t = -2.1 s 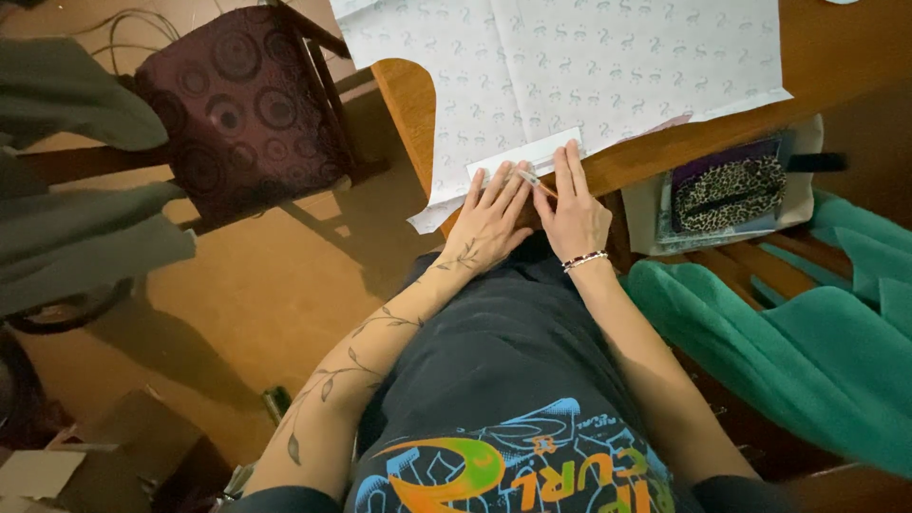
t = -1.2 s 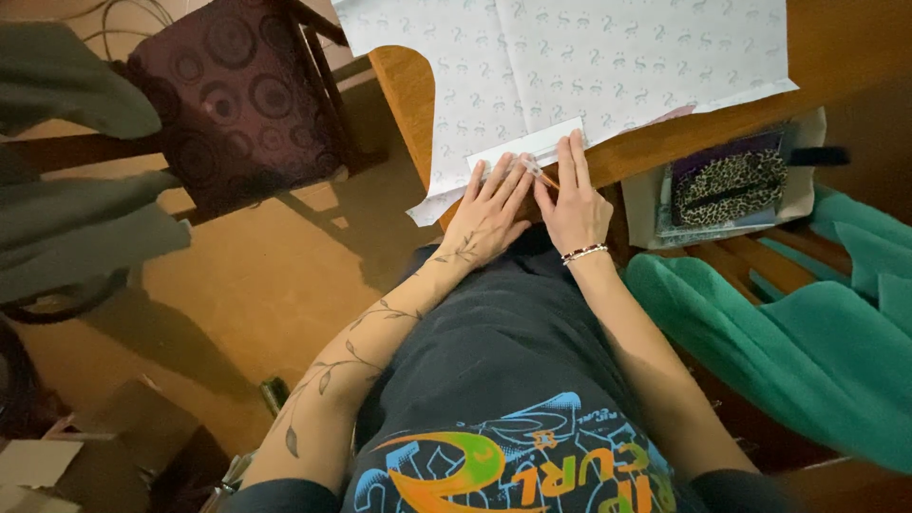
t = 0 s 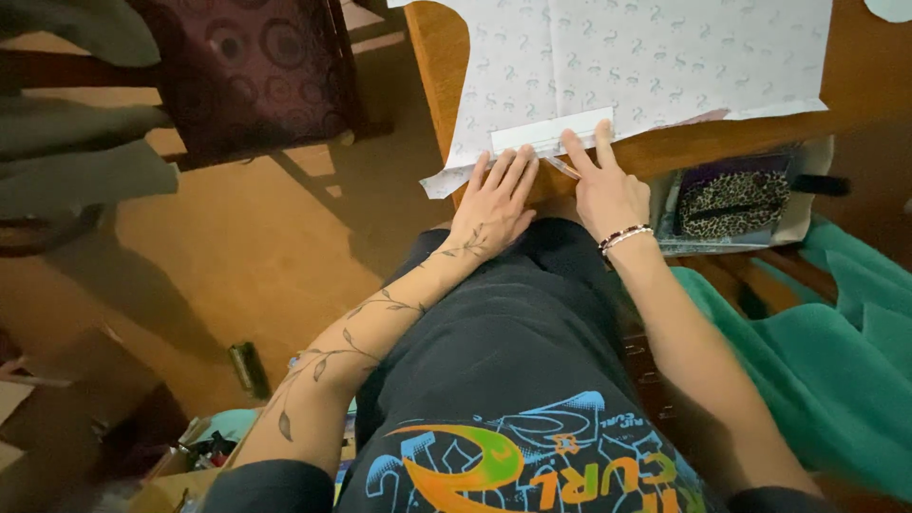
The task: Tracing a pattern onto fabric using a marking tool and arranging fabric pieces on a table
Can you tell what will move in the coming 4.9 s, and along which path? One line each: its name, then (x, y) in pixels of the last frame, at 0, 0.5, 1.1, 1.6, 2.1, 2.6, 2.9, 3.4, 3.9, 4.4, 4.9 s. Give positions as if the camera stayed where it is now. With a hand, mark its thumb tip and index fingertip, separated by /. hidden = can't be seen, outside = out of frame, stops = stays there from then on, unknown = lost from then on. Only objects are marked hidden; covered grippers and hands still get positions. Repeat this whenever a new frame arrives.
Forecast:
marking pencil: (566, 170) (586, 172) (610, 174) (611, 166) (639, 135) (656, 93) (647, 103) (635, 109) (615, 118) (591, 122) (564, 129)
left hand: (530, 215)/(538, 160) (582, 181)/(585, 134) (588, 186)/(594, 131) (600, 174)/(576, 132) (612, 157)/(587, 127) (609, 174)/(589, 122) (611, 176)/(586, 123) (611, 180)/(586, 122) (613, 186)/(583, 126) (616, 206)/(581, 141) (591, 161)/(564, 147)
right hand: (591, 184)/(565, 135) (590, 178)/(572, 143) (637, 176)/(599, 139) (643, 166)/(598, 139) (663, 133)/(638, 134) (624, 103)/(633, 93) (622, 108)/(624, 104) (613, 113)/(613, 110) (591, 123)/(592, 122) (571, 130)/(570, 130) (548, 134)/(546, 138)

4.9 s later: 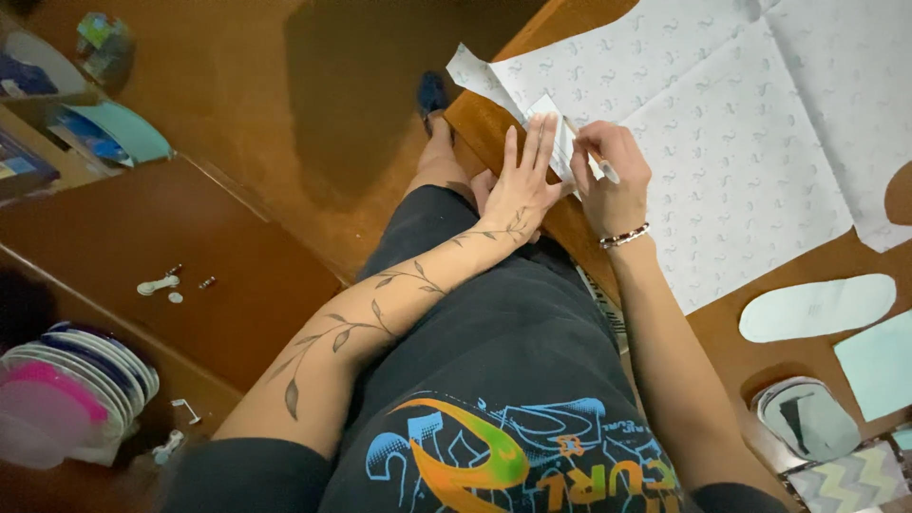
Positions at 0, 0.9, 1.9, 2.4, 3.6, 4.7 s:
white rectangular template strip: (563, 144) (563, 143) (559, 146) (553, 144) (552, 142) (575, 159)
marking pencil: (596, 155) (589, 114) (579, 119) (559, 130) (563, 133) (573, 198)
left hand: (562, 200)/(563, 169) (581, 184)/(562, 122) (576, 187)/(553, 129) (555, 198)/(561, 167) (553, 191)/(564, 156) (529, 157)/(553, 164)
right hand: (581, 144)/(581, 144) (576, 103)/(574, 103) (553, 111)/(558, 111) (538, 123)/(540, 121) (549, 127)/(550, 124) (577, 231)/(590, 194)

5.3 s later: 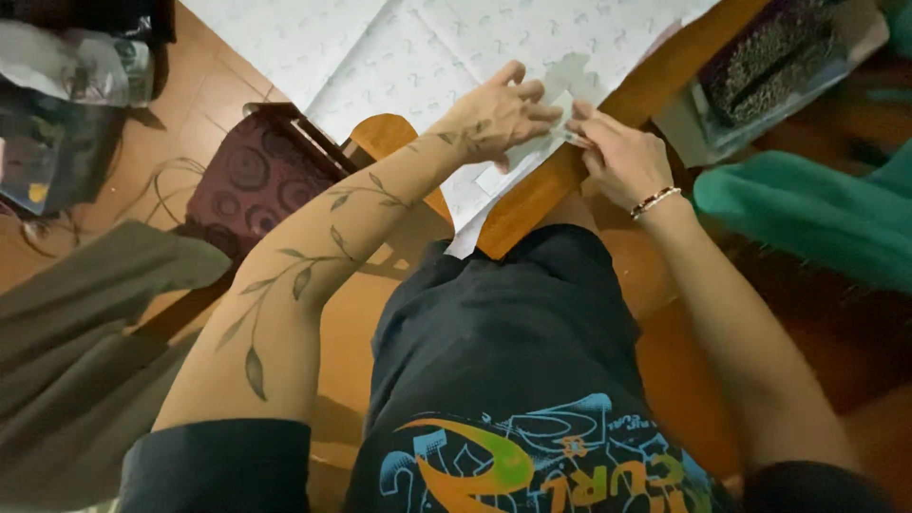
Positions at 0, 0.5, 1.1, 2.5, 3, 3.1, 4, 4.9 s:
white patterned fabric sheet: (442, 57) (442, 57) (442, 57) (442, 57) (442, 57) (442, 57) (442, 57) (501, 94)
white rectangular template strip: (533, 143) (529, 144) (527, 147) (532, 145) (528, 148) (527, 148) (531, 148) (459, 185)
marking pencil: (583, 143) (632, 120) (602, 127) (559, 180) (533, 199) (531, 201) (515, 214) (578, 112)
left hand: (505, 175)/(539, 132) (501, 174)/(568, 113) (503, 173)/(573, 109) (491, 179)/(571, 112) (492, 184)/(571, 112) (487, 183)/(571, 113) (494, 183)/(576, 110) (468, 240)/(468, 147)
right hand: (593, 144)/(580, 132) (622, 107)/(621, 113) (594, 125)/(591, 123) (550, 181)/(544, 177) (526, 196)/(518, 194) (522, 196)/(513, 195) (508, 210)/(497, 207) (493, 129)/(481, 93)

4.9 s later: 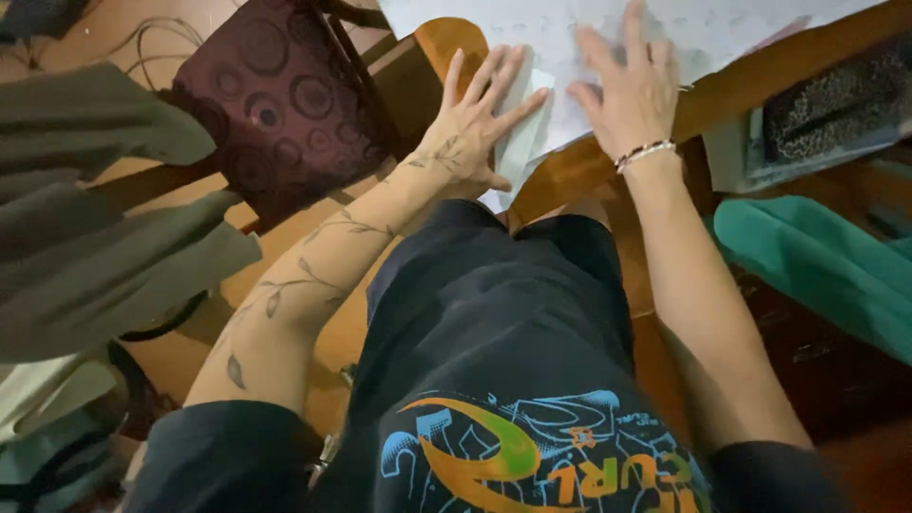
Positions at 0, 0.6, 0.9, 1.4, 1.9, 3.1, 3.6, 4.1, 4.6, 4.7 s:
white rectangular template strip: (524, 128) (552, 87) (550, 79) (545, 72) (544, 73) (539, 75) stops
marking pencil: (675, 87) (591, 123) (555, 138) (555, 131) (552, 134) (550, 125) stops
left hand: (512, 192)/(551, 88) (533, 164)/(576, 36) (536, 159)/(572, 32) (542, 128)/(555, 65) (555, 138)/(555, 59) (541, 161)/(539, 42) (549, 157)/(538, 44) (547, 142)/(537, 42) stops

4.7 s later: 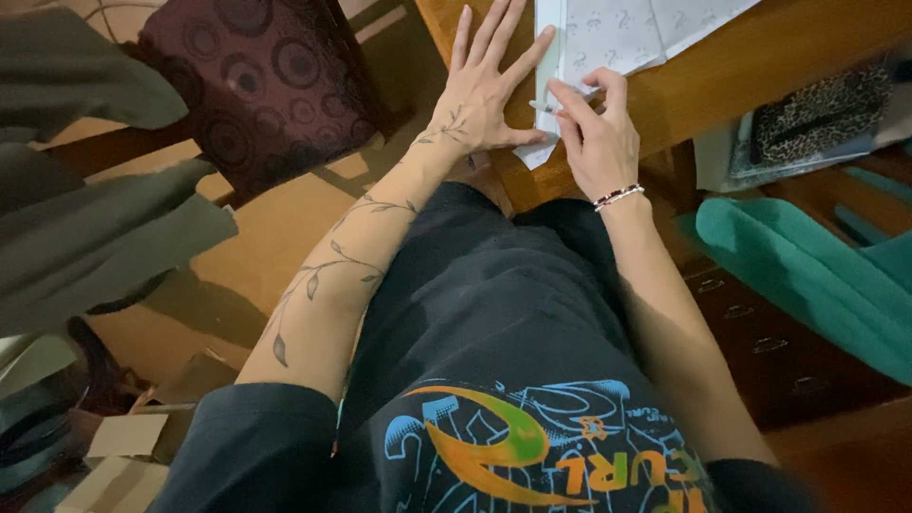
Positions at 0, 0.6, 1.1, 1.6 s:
marking pencil: (559, 113) (560, 110) (613, 104) (614, 109)
right hand: (565, 111)/(552, 86) (567, 113)/(552, 86) (618, 104)/(613, 78) (617, 108)/(612, 89)

